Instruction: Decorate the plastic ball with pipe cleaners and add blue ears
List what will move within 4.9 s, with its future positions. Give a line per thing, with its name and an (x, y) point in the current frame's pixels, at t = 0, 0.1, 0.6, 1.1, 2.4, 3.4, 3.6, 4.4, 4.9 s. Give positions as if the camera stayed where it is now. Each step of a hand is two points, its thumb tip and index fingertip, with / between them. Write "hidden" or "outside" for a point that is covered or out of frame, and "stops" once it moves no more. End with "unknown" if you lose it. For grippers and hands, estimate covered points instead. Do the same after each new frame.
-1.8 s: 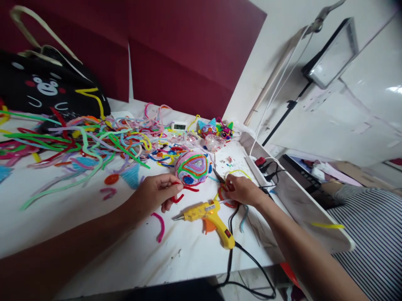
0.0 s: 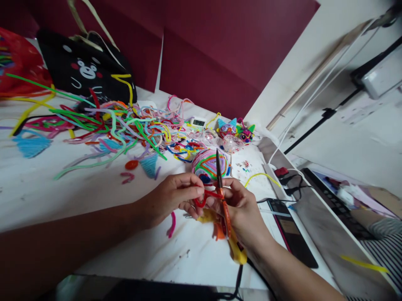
orange-handled scissors: (223, 203) (223, 204) (221, 204) (217, 201) (229, 219) (221, 218) (221, 218) (265, 212) (273, 224)
short red pipe cleaner snippet: hidden hidden hidden hidden hidden hidden (215, 188) (260, 190) (260, 190)
left hand: (209, 193)/(202, 193) (209, 194)/(203, 195) (208, 195)/(203, 196) (208, 198)/(205, 198) (203, 187)/(204, 189) (204, 193)/(206, 197) (204, 194)/(206, 197) (206, 190)/(208, 191) (207, 190)/(202, 190)
right hand: (207, 205)/(220, 187) (206, 205)/(219, 187) (204, 208)/(218, 187) (202, 204)/(215, 187) (220, 226)/(224, 211) (210, 217)/(214, 212) (211, 213)/(217, 215) (252, 204)/(258, 208) (269, 219)/(265, 213)

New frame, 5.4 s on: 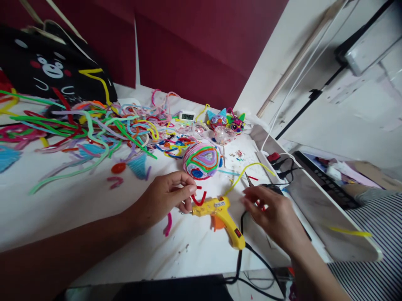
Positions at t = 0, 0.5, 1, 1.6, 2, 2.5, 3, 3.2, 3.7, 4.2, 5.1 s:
red pipe cleaner: (199, 198) (201, 197) (199, 198) (196, 202) (197, 184) (195, 188) (196, 187) (195, 189) (213, 168) (214, 158) (217, 153)
left hand: (200, 189)/(195, 190) (199, 192)/(195, 195) (198, 193)/(194, 197) (196, 196)/(194, 199) (200, 191)/(195, 191) (195, 189)/(192, 192) (193, 189)/(191, 194) (191, 188)/(190, 196) (196, 170)/(195, 164) (206, 168)/(212, 147) (217, 159)/(223, 146)
right hand: (244, 200)/(242, 197) (202, 204)/(204, 218) (199, 205)/(206, 217) (198, 200)/(197, 215) (203, 184)/(204, 201) (202, 188)/(203, 206) (202, 194)/(211, 208) (201, 194)/(211, 208) (218, 172)/(220, 187) (220, 159)/(217, 168) (222, 156)/(225, 170)

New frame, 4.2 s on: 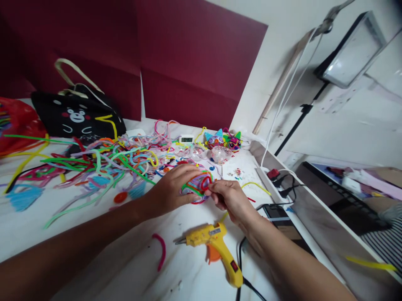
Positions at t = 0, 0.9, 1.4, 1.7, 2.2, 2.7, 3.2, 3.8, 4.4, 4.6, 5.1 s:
left hand: (198, 195)/(204, 173) (205, 187)/(211, 174) (206, 188)/(211, 176) (199, 190)/(208, 171) (192, 187)/(202, 172) (194, 188)/(201, 176) (195, 184)/(201, 178) stops
right hand: (210, 186)/(208, 195) (211, 185)/(213, 199) (212, 188)/(209, 196) (209, 185)/(205, 192) (206, 185)/(200, 192) (206, 187)/(200, 194) (204, 187)/(199, 194) (206, 185)/(207, 195) (206, 180)/(205, 176) stops

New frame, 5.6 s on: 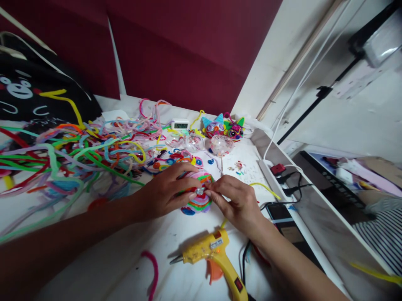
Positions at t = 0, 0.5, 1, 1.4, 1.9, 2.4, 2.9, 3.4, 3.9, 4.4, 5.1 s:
left hand: (191, 192)/(201, 188) (191, 196)/(198, 194) (190, 197)/(197, 196) (191, 201)/(197, 193) (190, 200)/(196, 194) (190, 198)/(196, 196) (190, 197)/(193, 196) stops
right hand: (210, 195)/(205, 193) (210, 201)/(205, 196) (212, 203)/(205, 196) (211, 204)/(204, 197) (209, 205)/(205, 196) (209, 204)/(205, 198) (210, 204)/(203, 200) (215, 193)/(211, 192) (216, 196)/(213, 194) (208, 199)/(205, 193) (209, 197)/(203, 195)

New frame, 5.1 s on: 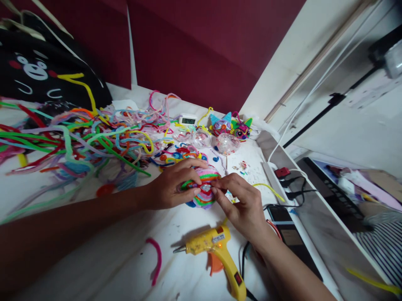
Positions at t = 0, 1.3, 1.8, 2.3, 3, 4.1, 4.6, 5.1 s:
left hand: (196, 189)/(200, 189) (196, 191)/(203, 184) (197, 189)/(204, 189) (197, 187)/(203, 187) (199, 187)/(202, 187) (200, 183)/(202, 184) (203, 180)/(203, 181) (204, 180)/(208, 182)
right hand: (216, 192)/(211, 189) (217, 194)/(212, 194) (217, 196)/(210, 193) (216, 193)/(211, 190) (216, 191)/(210, 186) (214, 181)/(210, 182) (216, 181)/(212, 181) (218, 184)/(215, 183)

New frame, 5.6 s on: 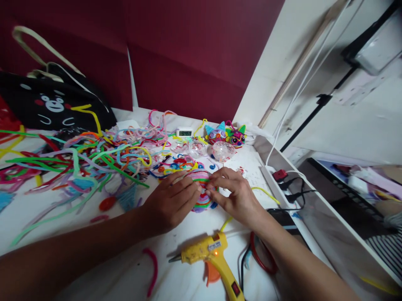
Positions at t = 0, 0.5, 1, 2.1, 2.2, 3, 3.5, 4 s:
left hand: (193, 201)/(201, 198) (198, 209)/(205, 198) (197, 207)/(204, 199) (195, 208)/(203, 198) (195, 209)/(204, 198) (196, 207)/(204, 197) (195, 211)/(204, 199) (186, 181)/(194, 180)
right hand: (209, 192)/(206, 190) (209, 190)/(208, 189) (214, 189)/(210, 181) (208, 188)/(209, 187) (208, 188)/(209, 187) (214, 199)/(205, 190) (211, 204)/(201, 191) (213, 203)/(200, 190)

